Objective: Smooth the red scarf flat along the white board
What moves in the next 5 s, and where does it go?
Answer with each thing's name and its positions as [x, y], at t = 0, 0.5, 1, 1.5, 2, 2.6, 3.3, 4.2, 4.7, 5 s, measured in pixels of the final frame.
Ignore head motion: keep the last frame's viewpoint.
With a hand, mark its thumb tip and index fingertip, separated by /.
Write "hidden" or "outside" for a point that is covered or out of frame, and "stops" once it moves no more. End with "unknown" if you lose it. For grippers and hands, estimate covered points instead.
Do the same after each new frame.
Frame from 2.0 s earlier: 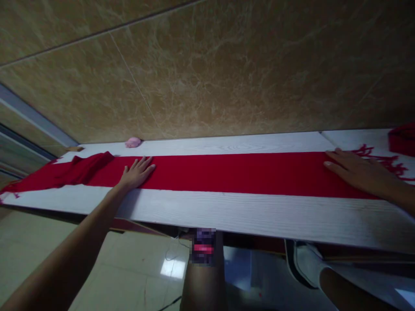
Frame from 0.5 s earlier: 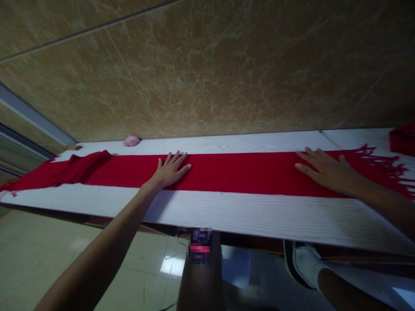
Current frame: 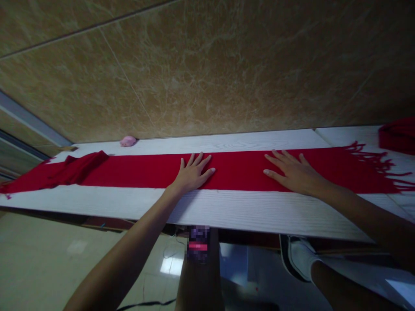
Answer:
right hand: [262, 172]/[262, 157] [241, 171]/[242, 156] [234, 170]/[234, 156] [235, 171]/[234, 159] unknown

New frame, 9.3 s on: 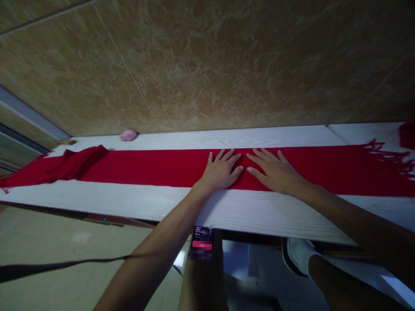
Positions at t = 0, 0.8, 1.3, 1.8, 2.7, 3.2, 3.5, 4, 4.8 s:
left hand: [242, 167]/[240, 155] [243, 167]/[240, 154] [244, 169]/[242, 156] [198, 273]/[210, 277] [167, 238]/[179, 254] [251, 129]/[254, 125] [246, 157]/[244, 146] unknown

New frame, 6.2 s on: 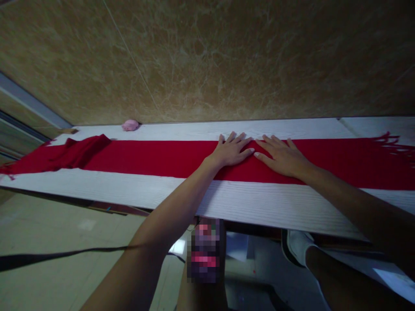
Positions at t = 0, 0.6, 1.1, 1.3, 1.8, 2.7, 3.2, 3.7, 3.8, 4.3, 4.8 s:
left hand: [253, 150]/[251, 139] [254, 150]/[252, 139] [252, 149]/[251, 139] [254, 150]/[251, 139] [254, 150]/[251, 139] [248, 145]/[248, 146] stops

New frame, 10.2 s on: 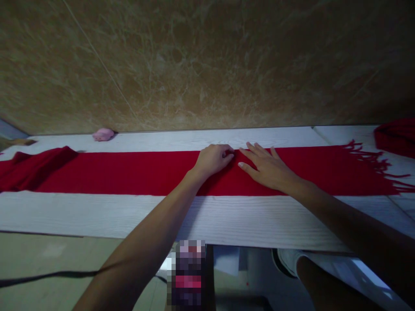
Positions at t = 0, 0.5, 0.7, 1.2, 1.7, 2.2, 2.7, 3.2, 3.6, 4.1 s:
left hand: [230, 156]/[233, 152] [241, 162]/[240, 151] [240, 161]/[238, 149] [239, 157]/[234, 145] unknown
right hand: [238, 164]/[237, 150] [243, 162]/[239, 151] [247, 162]/[243, 151] [245, 161]/[241, 149] [243, 164]/[241, 153] [244, 163]/[241, 150] [249, 161]/[247, 148] [254, 159]/[251, 147] [256, 159]/[253, 148] [261, 156]/[258, 145]

